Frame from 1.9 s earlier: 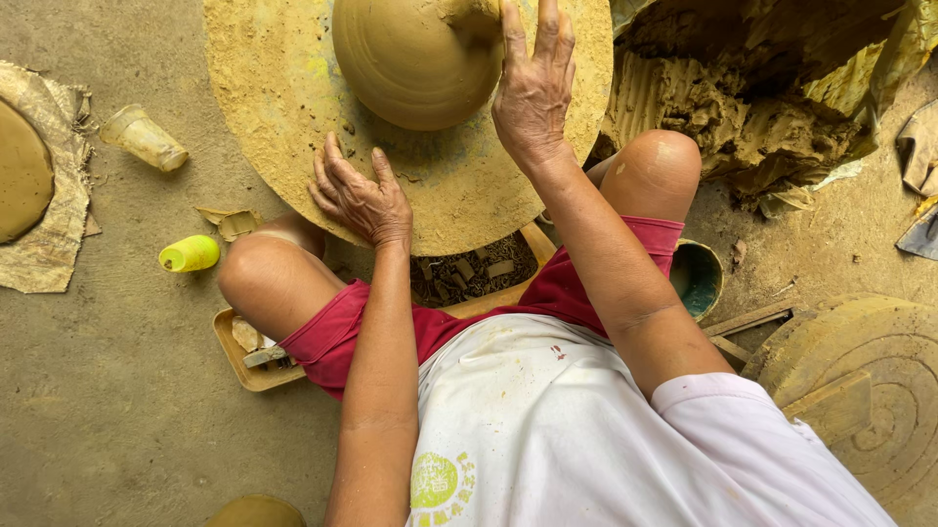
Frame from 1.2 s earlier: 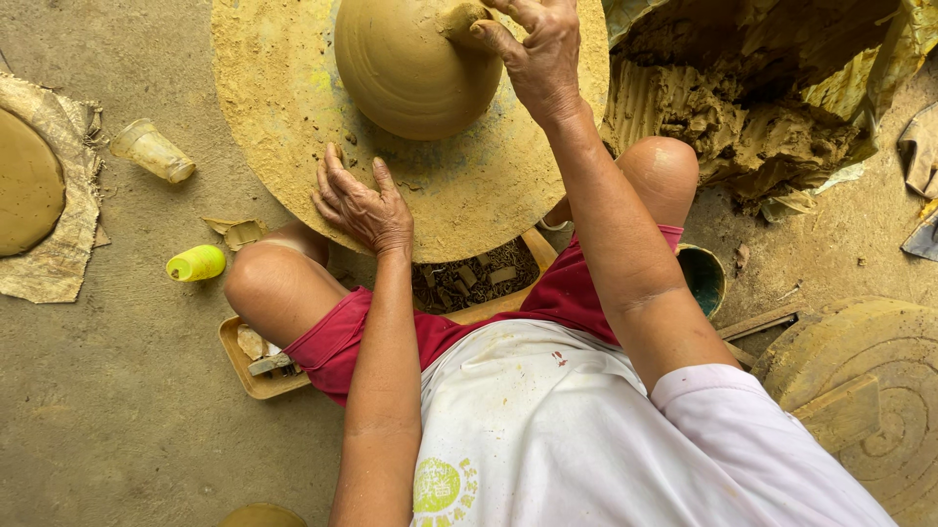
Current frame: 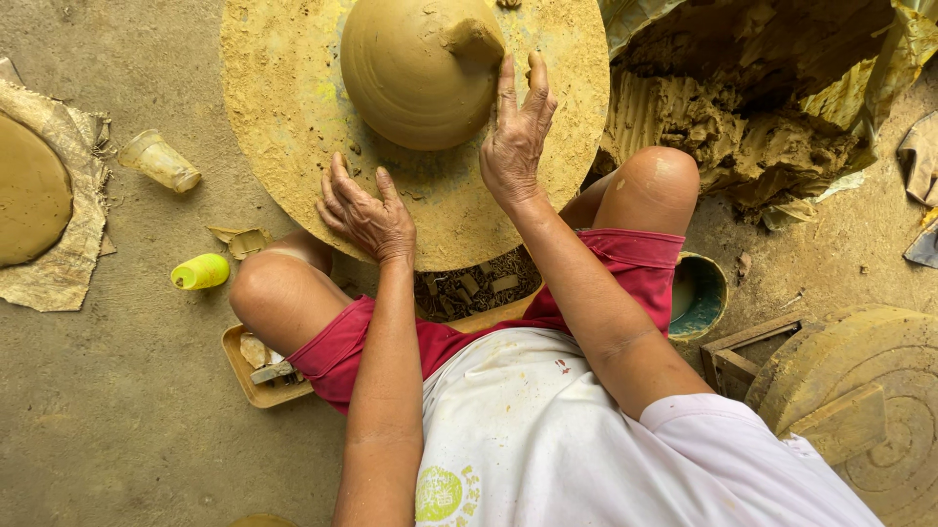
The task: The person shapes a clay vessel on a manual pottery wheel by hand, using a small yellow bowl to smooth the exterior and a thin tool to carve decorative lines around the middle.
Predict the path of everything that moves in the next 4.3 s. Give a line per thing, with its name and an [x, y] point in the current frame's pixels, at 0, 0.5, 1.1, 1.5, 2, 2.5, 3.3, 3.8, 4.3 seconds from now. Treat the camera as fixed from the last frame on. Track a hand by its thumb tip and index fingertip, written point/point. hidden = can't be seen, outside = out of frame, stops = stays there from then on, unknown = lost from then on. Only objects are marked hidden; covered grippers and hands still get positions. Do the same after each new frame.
left hand: [383, 166]/[334, 153] [376, 167]/[329, 155] [396, 171]/[352, 159] [463, 196]/[444, 177] [467, 214]/[457, 198] [376, 201]/[359, 191] [393, 194]/[366, 183] [405, 188]/[381, 178] [408, 185]/[384, 175]
right hand: [515, 119]/[509, 54] [532, 98]/[522, 44] [501, 90]/[510, 59] [488, 80]/[486, 61] [468, 59]/[473, 40] [475, 45]/[459, 17] outside outside outside

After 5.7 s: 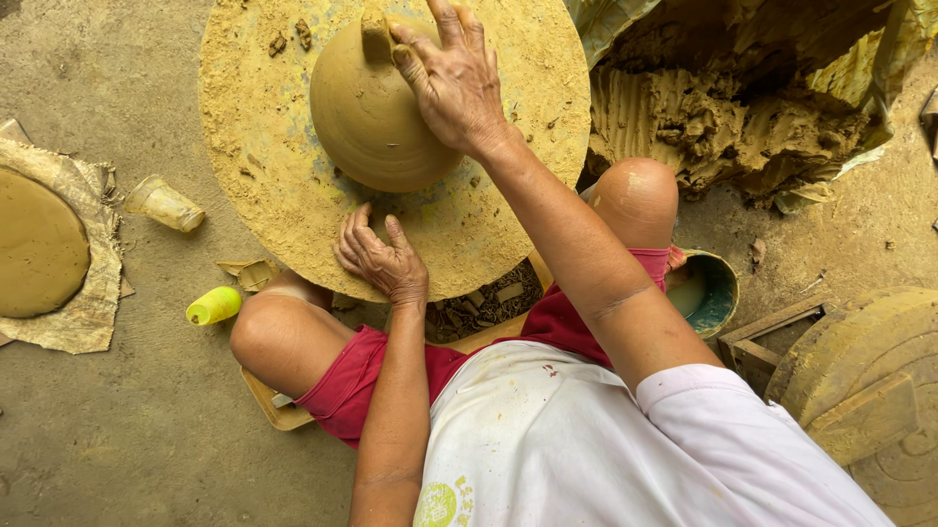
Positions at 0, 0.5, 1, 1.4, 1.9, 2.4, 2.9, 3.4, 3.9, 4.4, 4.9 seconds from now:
right hand: [401, 59]/[399, 31] [426, 5]/[408, 3] [427, 9]/[416, 4] [426, 34]/[435, 48] [435, 75]/[409, 69] [412, 90]/[389, 69] [387, 75]/[386, 41] [376, 77]/[367, 29] [383, 74]/[372, 17] [400, 68]/[387, 39] [400, 21]/[379, 22]

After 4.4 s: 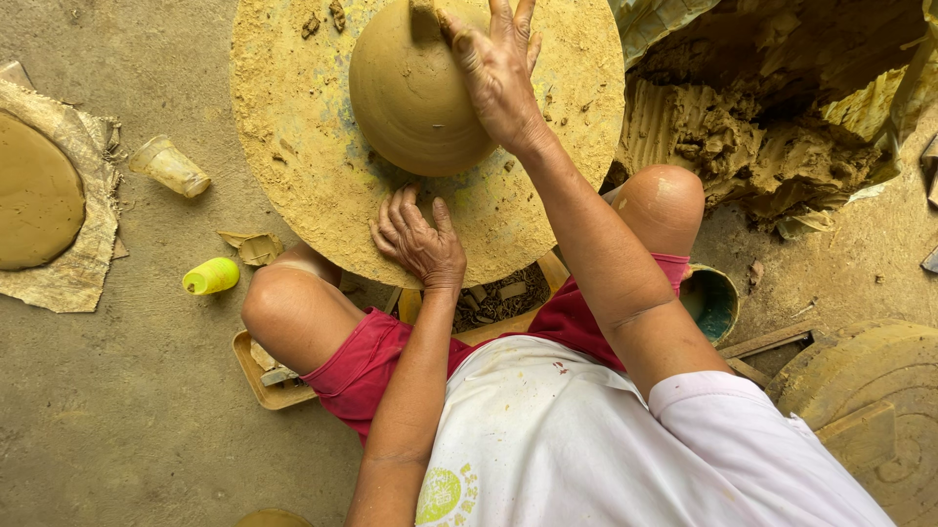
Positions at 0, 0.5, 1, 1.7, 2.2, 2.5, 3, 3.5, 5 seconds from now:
left hand: [441, 198]/[413, 189] [440, 196]/[413, 186] [438, 196]/[412, 187] [435, 194]/[408, 184] [433, 192]/[410, 182] [432, 191]/[409, 182] [429, 188]/[406, 179] [430, 195]/[409, 186] [447, 242]/[427, 223]
right hand: [470, 50]/[451, 19] [476, 2]/[444, 2] outside [536, 10]/[485, 6] [548, 7]/outside [555, 27]/[492, 16] [522, 51]/[534, 13] [417, 123]/[410, 66] [423, 205]/[407, 193]

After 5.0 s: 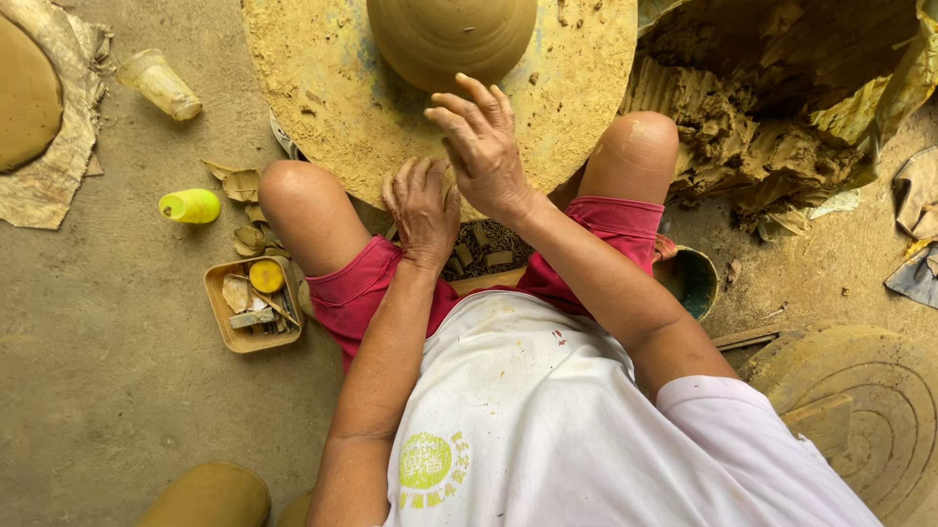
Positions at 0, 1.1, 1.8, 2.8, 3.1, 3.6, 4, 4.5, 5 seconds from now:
round clay-covered pottery wheel: [440, 44] [433, 41] [437, 35] [444, 43] [438, 44] [428, 44] [438, 44] [454, 71] [454, 71]
domed clay vessel with handle: [451, 26] [445, 22] [453, 11] [467, 15] [461, 17] [451, 17] [461, 18] [470, 37] [470, 37]
left hand: [459, 183]/[443, 157] [496, 200]/[487, 149] [426, 172]/[405, 149] [399, 164]/[337, 179] [390, 166]/[318, 167] [400, 160]/[402, 167] [404, 158]/[325, 154] [426, 164]/[352, 142] [435, 197]/[449, 188]
right hand: [446, 132]/[434, 113] [511, 112]/[509, 90] [552, 103]/[554, 80] [552, 101]/[561, 77] [550, 106]/[552, 79] [542, 100]/[541, 86] [532, 108]/[533, 85] [539, 116]/[534, 79] [520, 128]/[533, 82]

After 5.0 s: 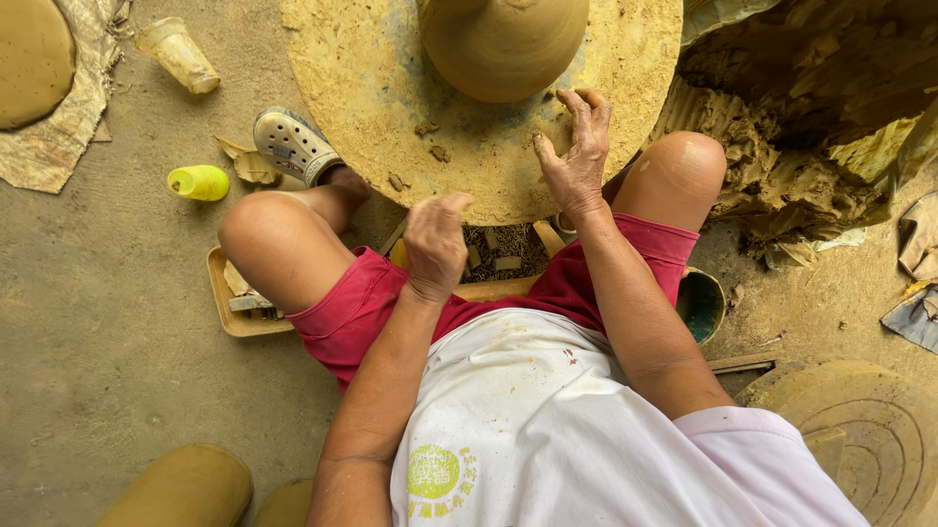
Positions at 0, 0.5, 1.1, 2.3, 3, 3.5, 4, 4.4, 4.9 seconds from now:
thin wooden carving stick: hidden hidden hidden hidden [268, 190] hidden hidden hidden [514, 143]
left hand: [452, 201]/[467, 193] [145, 335]/[134, 331] [320, 324]/[333, 331] [293, 212]/[284, 206] [270, 199]/[266, 195] [371, 238]/[350, 213] [571, 274]/[562, 226] [491, 265]/[473, 221] [223, 220]/[170, 216]
right hand: [541, 137]/[560, 93] [611, 114]/[617, 79] [565, 147]/[575, 101] [546, 186]/[556, 132] [542, 199]/[554, 145] [491, 189]/[490, 160] [602, 219]/[606, 204] [604, 176]/[604, 152] [588, 170]/[572, 147]

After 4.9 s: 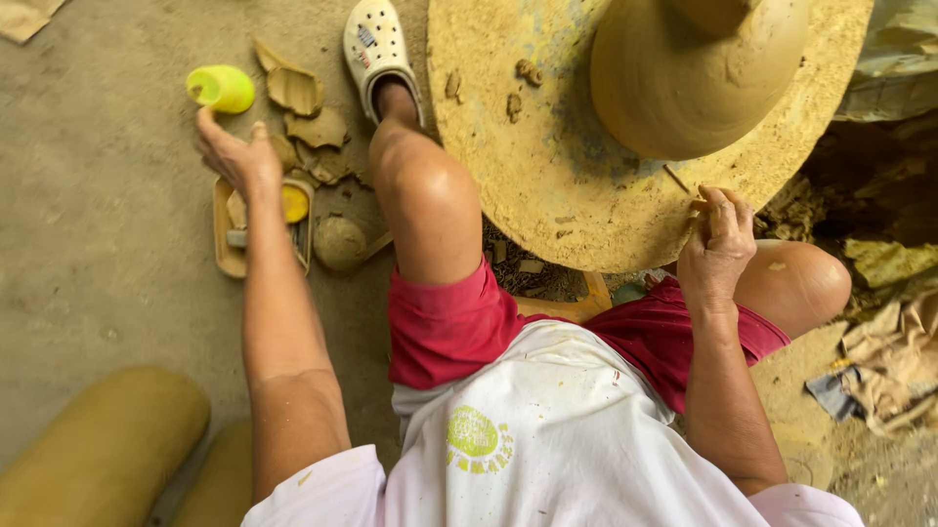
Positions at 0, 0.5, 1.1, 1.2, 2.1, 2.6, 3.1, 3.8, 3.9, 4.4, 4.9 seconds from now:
round clay-covered pottery wheel: [645, 85] [645, 85] [645, 85] [645, 85] [645, 85] [602, 61] [634, 79] [634, 81] [633, 80] [621, 82] [604, 73]
domed clay vessel with handle: [698, 62] [698, 62] [698, 62] [698, 62] [698, 62] [618, 46] [643, 58] [648, 64] [647, 62] [632, 62] [615, 54]
yellow plastic cup: [220, 88] [236, 109] [45, 119] [36, 122] [720, 275] [806, 283] [827, 257] [805, 245] [810, 247] [794, 259] [736, 244]
thin wooden carving stick: [682, 183] [673, 185] [662, 188] stops
left hand: [260, 128]/[197, 105] [239, 118]/[218, 85] [33, 167]/[80, 110] outside/[58, 104] [634, 240]/[646, 240] [568, 202]/[560, 193] [552, 213]/[580, 194] [558, 286]/[546, 273] [560, 280]/[552, 258] [545, 274]/[544, 232] [533, 261]/[532, 196]
right hand: [704, 215]/[701, 189] [686, 222]/[695, 199] [665, 230]/[683, 198] [664, 234]/[685, 205] [732, 332]/[806, 245] [847, 322]/[868, 256] [845, 303]/[880, 257] [843, 284]/[870, 256] [850, 284]/[875, 257] [834, 282]/[882, 256] [783, 261]/[807, 237]

